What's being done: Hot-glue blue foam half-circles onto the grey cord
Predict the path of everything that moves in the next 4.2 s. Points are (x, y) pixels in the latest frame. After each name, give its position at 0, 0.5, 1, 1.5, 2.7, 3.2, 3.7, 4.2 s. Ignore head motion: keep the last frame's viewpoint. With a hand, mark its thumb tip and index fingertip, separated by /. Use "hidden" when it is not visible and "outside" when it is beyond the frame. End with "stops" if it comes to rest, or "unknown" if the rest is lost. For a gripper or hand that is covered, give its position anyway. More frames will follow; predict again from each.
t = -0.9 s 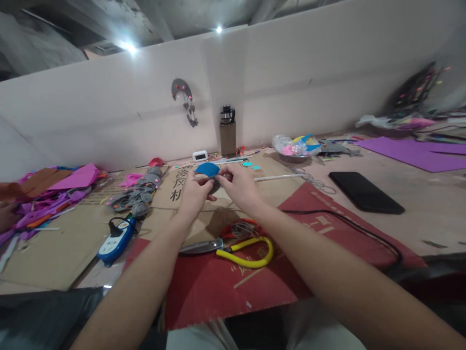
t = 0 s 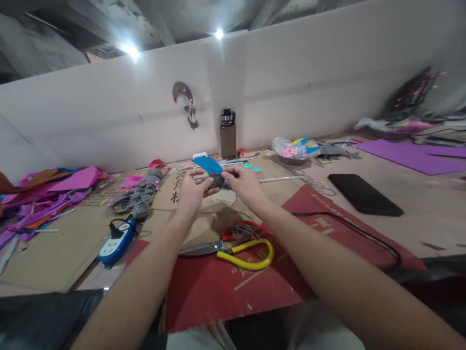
blue and grey foam crescent: (214, 172) (224, 163) (221, 167) (216, 170) (213, 172) (212, 172) (211, 171) (199, 168)
left hand: (215, 178)/(202, 172) (193, 169)/(193, 174) (190, 173)/(189, 180) (191, 174)/(190, 181) (212, 177)/(210, 177) (211, 176)/(206, 177) (209, 174)/(207, 176) (198, 171)/(196, 173)
right hand: (224, 173)/(222, 177) (233, 163)/(233, 172) (229, 166)/(230, 175) (224, 170)/(225, 178) (223, 173)/(224, 181) (221, 174)/(222, 181) (220, 175)/(221, 181) (216, 180)/(221, 183)

